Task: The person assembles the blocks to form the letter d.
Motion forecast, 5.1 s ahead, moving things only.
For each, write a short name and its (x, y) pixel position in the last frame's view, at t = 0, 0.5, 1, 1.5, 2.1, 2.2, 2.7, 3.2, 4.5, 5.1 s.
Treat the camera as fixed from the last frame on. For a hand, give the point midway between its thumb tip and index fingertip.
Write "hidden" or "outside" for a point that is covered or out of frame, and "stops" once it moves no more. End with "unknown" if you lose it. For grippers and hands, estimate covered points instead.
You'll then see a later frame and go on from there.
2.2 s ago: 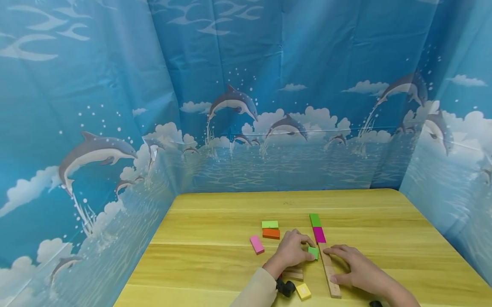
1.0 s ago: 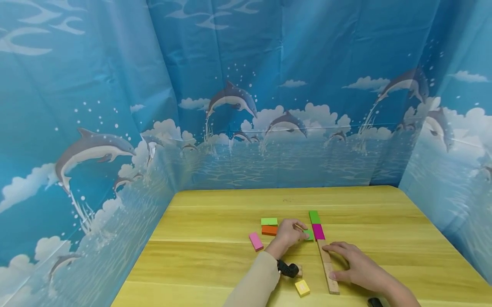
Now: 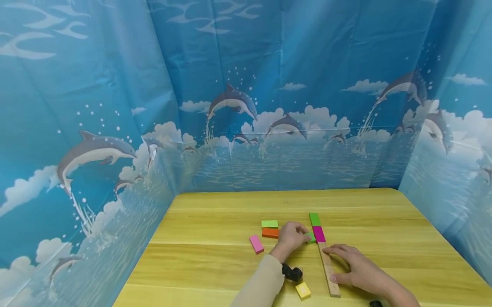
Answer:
left hand: (318, 236) (318, 236) (318, 237) (319, 237) (317, 233) (316, 233) (308, 220) (298, 212) (280, 222) (280, 223)

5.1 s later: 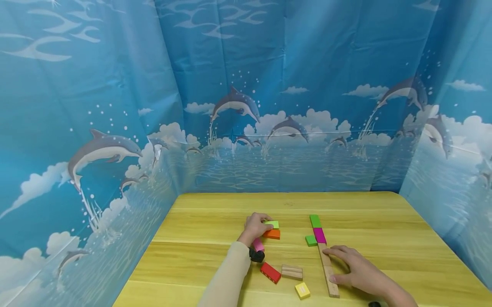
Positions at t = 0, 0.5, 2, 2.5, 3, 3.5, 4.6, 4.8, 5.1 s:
lime green block: (273, 224) (273, 225) (282, 226) (289, 231) (294, 236) (297, 241) (298, 244) stops
left hand: (280, 224) (282, 224) (290, 223) (297, 226) (304, 231) (306, 237) (306, 241) stops

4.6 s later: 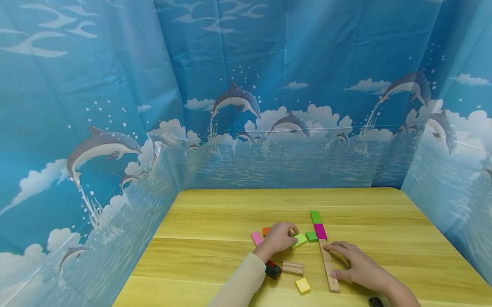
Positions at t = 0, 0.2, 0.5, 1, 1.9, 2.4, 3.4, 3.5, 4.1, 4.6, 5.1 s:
left hand: (307, 238) (308, 238) (309, 238) (310, 238) (306, 231) (300, 226) (285, 226) (284, 227) (283, 229) stops

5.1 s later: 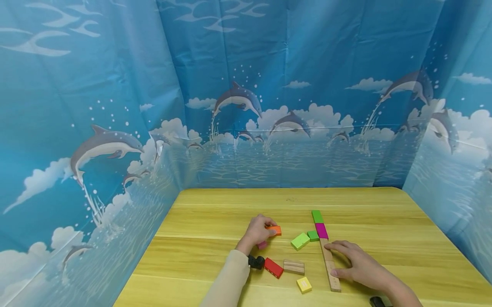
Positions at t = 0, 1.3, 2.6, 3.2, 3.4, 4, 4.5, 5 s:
orange block: (275, 231) (276, 234) (281, 238) (283, 242) (284, 243) (286, 249) stops
left hand: (284, 230) (284, 232) (292, 234) (294, 239) (295, 239) (297, 243) stops

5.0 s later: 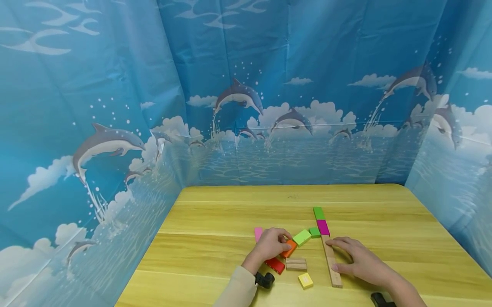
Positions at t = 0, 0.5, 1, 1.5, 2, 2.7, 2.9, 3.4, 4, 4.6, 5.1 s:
left hand: (300, 244) (301, 245) (301, 246) (299, 241) (284, 231) (269, 227) (269, 228) (269, 230) (269, 232) (271, 234) (272, 235)

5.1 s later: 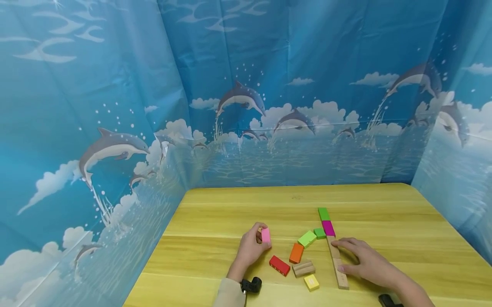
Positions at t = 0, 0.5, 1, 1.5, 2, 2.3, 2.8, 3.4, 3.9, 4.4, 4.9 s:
light pink block: (266, 236) (275, 248) (282, 255) (289, 261) (294, 267) (296, 269) (296, 269) (296, 268) (297, 268) (299, 272) (301, 273)
left hand: (277, 236) (284, 244) (289, 251) (296, 256) (301, 262) (303, 263) (303, 262) (303, 261) (303, 261) (306, 265) (307, 266)

